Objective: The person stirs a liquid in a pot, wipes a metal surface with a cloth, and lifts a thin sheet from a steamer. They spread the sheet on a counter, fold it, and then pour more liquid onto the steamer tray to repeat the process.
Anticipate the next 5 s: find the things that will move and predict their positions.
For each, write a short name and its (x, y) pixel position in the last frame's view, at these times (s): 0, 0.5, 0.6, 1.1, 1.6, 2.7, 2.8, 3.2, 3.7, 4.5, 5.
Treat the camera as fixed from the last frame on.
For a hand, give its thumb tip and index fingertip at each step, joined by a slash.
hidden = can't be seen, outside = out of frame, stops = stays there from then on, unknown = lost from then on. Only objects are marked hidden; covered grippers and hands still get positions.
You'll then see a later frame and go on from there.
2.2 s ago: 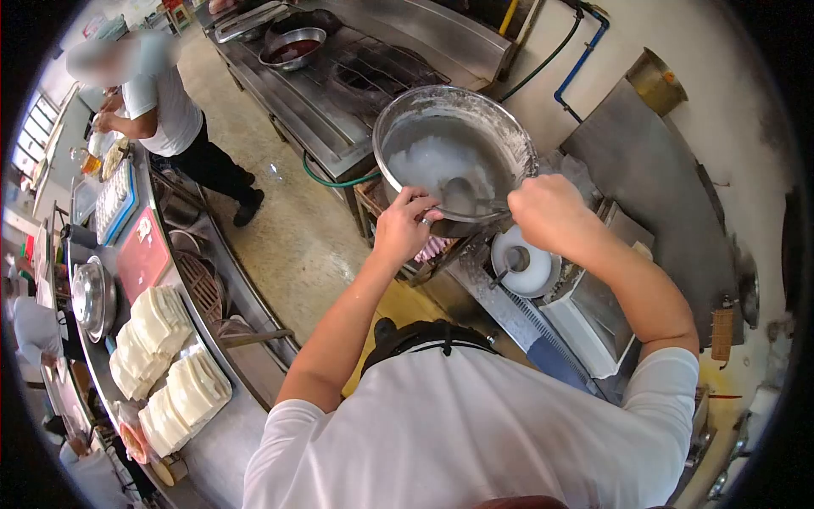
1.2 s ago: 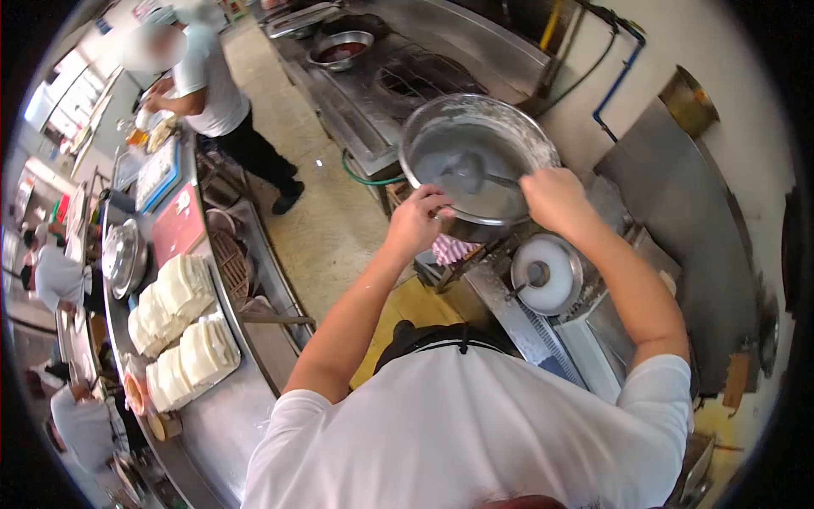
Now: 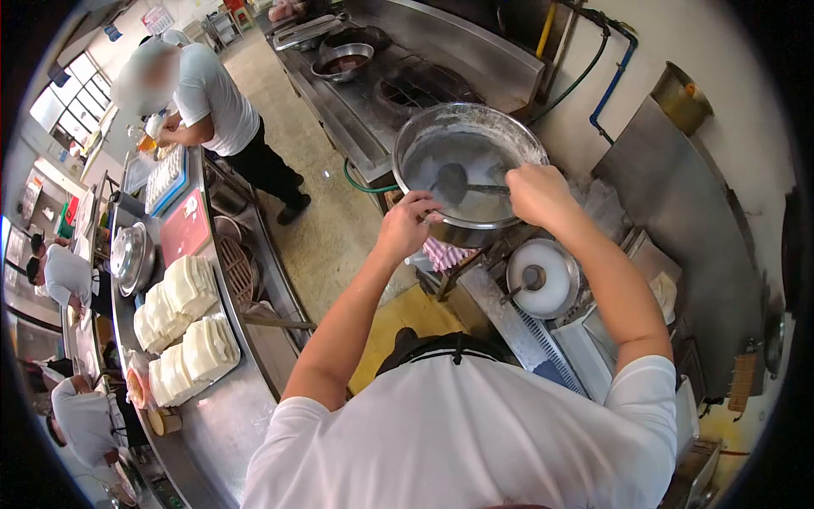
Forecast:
metal ladle with wooden handle: (481, 188) (496, 188) (496, 200) (495, 210) (507, 201) (520, 206) stops
steel steamer lid: (623, 312) (623, 312) (623, 312) (623, 312) (623, 312) (623, 312) (623, 312) (623, 312) (623, 312) (671, 327) (691, 355)
small cream towel: (665, 295) (665, 295) (665, 295) (665, 295) (665, 295) (665, 295) (665, 295) (665, 295) (664, 308) (669, 307) (695, 333)
left hand: (438, 218)/(438, 206) (439, 218)/(439, 206) (440, 217)/(440, 206) (440, 216)/(441, 206) (441, 217)/(440, 205) (498, 354)/(504, 346) (503, 358)/(508, 350) (529, 363)/(534, 354) (580, 372)/(582, 362) (543, 389)/(547, 377) (490, 405)/(493, 393)
right hand: (523, 197)/(522, 196) (527, 203)/(526, 202) (524, 210)/(523, 209) (533, 210)/(530, 210) (547, 202)/(547, 198) (520, 378)/(537, 357) (524, 388)/(541, 369) (562, 383)/(576, 365) (668, 317)/(669, 324) (674, 311)/(675, 315) (693, 352)/(699, 362)

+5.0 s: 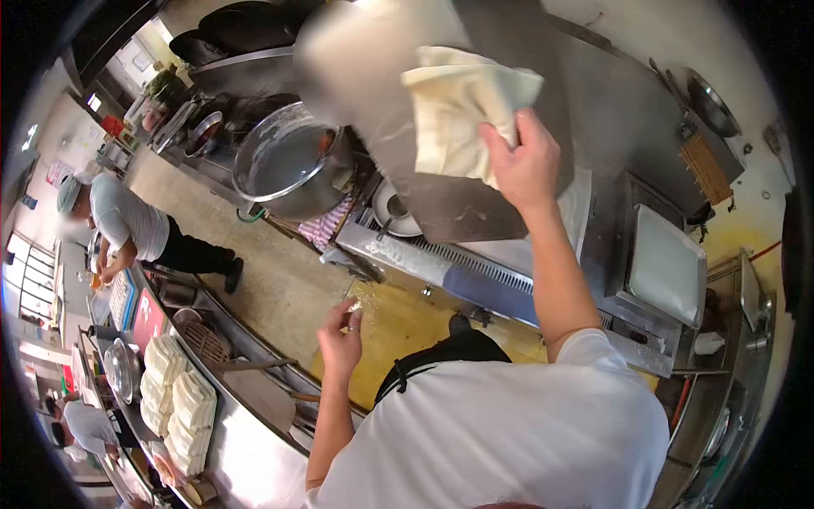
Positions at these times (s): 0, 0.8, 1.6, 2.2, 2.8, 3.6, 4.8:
steel steamer lid: (445, 127) (204, 408) (267, 459) (258, 461) stops
small cream towel: (468, 115) (201, 432) (246, 473) (239, 475) stops
left hand: (357, 314)/(354, 302) (273, 488)/(266, 484) outside outside (281, 461)/(274, 456) (436, 355)/(434, 342) (521, 321)/(515, 316)
right hand: (484, 130)/(510, 135) (202, 432)/(194, 426) (236, 471)/(229, 466) (224, 473)/(217, 463) (289, 382)/(288, 373) (466, 360)/(468, 349) (589, 346)/(595, 321)

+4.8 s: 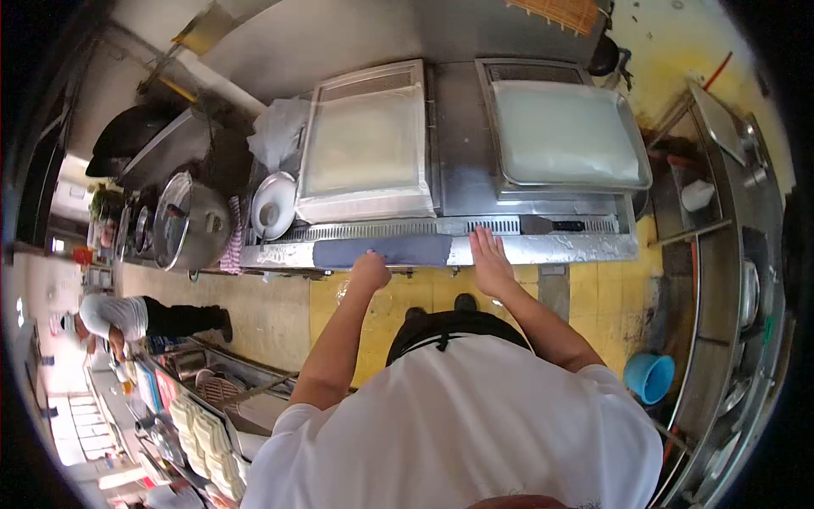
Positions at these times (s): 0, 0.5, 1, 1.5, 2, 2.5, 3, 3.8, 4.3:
white steaming cloth: (366, 155) (366, 155) (366, 155) (373, 154) (381, 161) (340, 151) (287, 234) outside outside
thin steamed rice sheet: (366, 146) (366, 146) (366, 146) (370, 151) (377, 156) (334, 146) (276, 240) outside outside
left hand: (382, 268)/(381, 264) (385, 265)/(380, 261) (316, 206)/(315, 201) (293, 114)/(292, 116) (312, 103)/(312, 103) (250, 133)/(248, 129) (185, 326)/(188, 324) outside outside
right hand: (481, 264)/(475, 233) (480, 264)/(474, 233) (463, 188)/(468, 184) (415, 80)/(423, 77) (421, 82)/(425, 85) (401, 73)/(401, 70) (286, 139)/(286, 134) outside outside

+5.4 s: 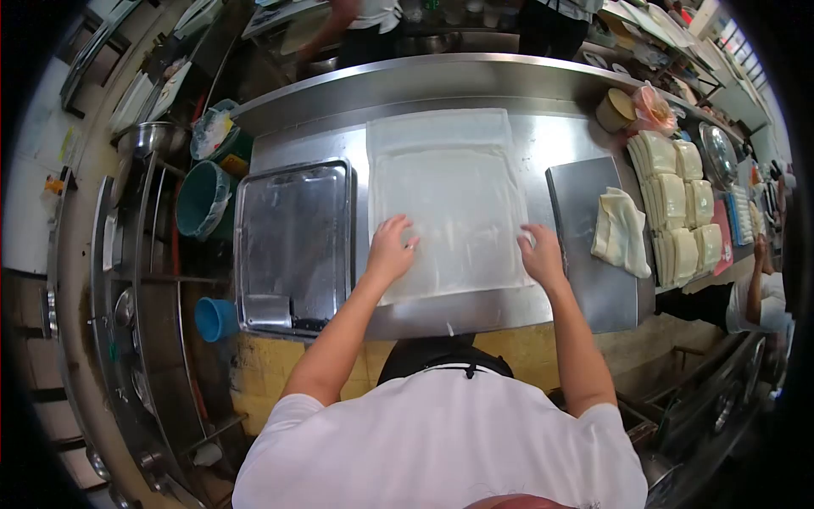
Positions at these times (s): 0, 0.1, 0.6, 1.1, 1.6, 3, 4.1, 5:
white steaming cloth: (448, 207) (445, 203) (437, 197) (440, 195) (438, 191) (435, 213) (427, 216) (438, 225)
thin steamed rice sheet: (448, 221) (444, 216) (434, 202) (446, 211) stops
left hand: (415, 239)/(408, 225) (424, 209)/(414, 190) (433, 160)/(423, 140) (375, 143)/(365, 132) (360, 144)/(360, 141) (378, 220)/(381, 202) (380, 154)/(358, 136) (373, 204)/(375, 201)
right hand: (522, 237)/(525, 228) (505, 194)/(510, 184) (439, 143)/(452, 135) (504, 133)/(509, 121) (508, 128)/(508, 126) (464, 154)/(483, 112) (432, 177)/(436, 175) (447, 225)/(449, 194)

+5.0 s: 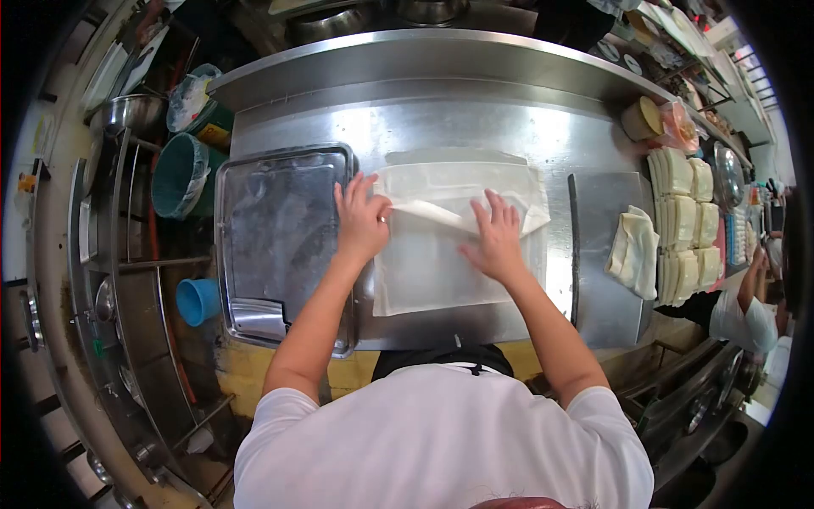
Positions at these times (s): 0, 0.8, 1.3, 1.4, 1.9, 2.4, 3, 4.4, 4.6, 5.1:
white steaming cloth: (455, 235) (472, 280) (472, 277) (472, 277) (472, 277) (472, 277) hidden hidden hidden hidden
left hand: (383, 209)/(385, 206) (413, 343)/(411, 326) (511, 389)/(523, 381) (502, 402)/(517, 396) (447, 477)/(458, 479) outside outside outside outside outside
right hand: (468, 239)/(475, 206) (531, 349)/(533, 331) (533, 397)/(543, 384) (522, 411)/(533, 400) (448, 494)/(466, 494) outside outside outside outside outside

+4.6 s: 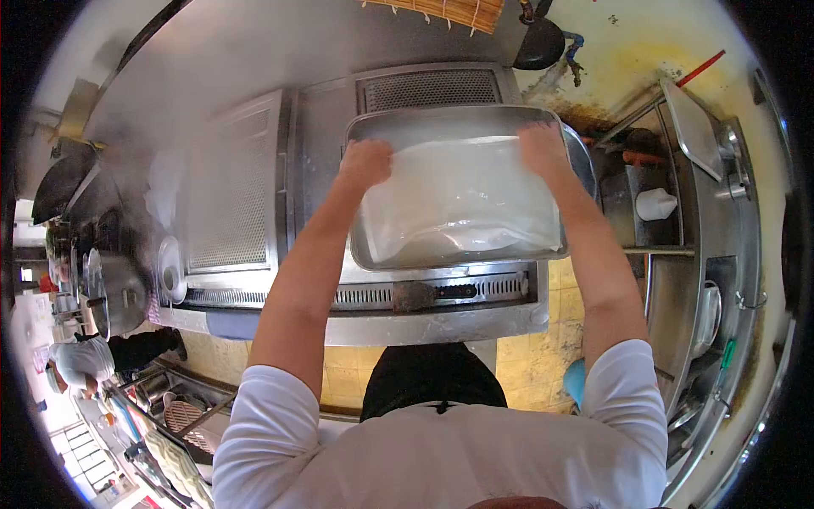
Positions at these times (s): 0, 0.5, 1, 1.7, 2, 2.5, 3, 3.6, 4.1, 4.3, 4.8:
white steaming cloth: (458, 197) (465, 193) (451, 169) (103, 271) (97, 292) (103, 295) (232, 258) (248, 217) (246, 214) (245, 214) (233, 217)
left hand: (385, 164)/(383, 159) (333, 168)/(340, 163) (133, 193)/(127, 172) (32, 295)/(34, 292) (34, 301)/(36, 298) (52, 295)/(50, 294) (169, 236)/(168, 237) (174, 176)/(174, 176) (179, 160)/(176, 157) (175, 163)/(171, 157) (180, 176)/(181, 160)
right hand: (527, 144)/(525, 138) (614, 147)/(609, 150) unknown

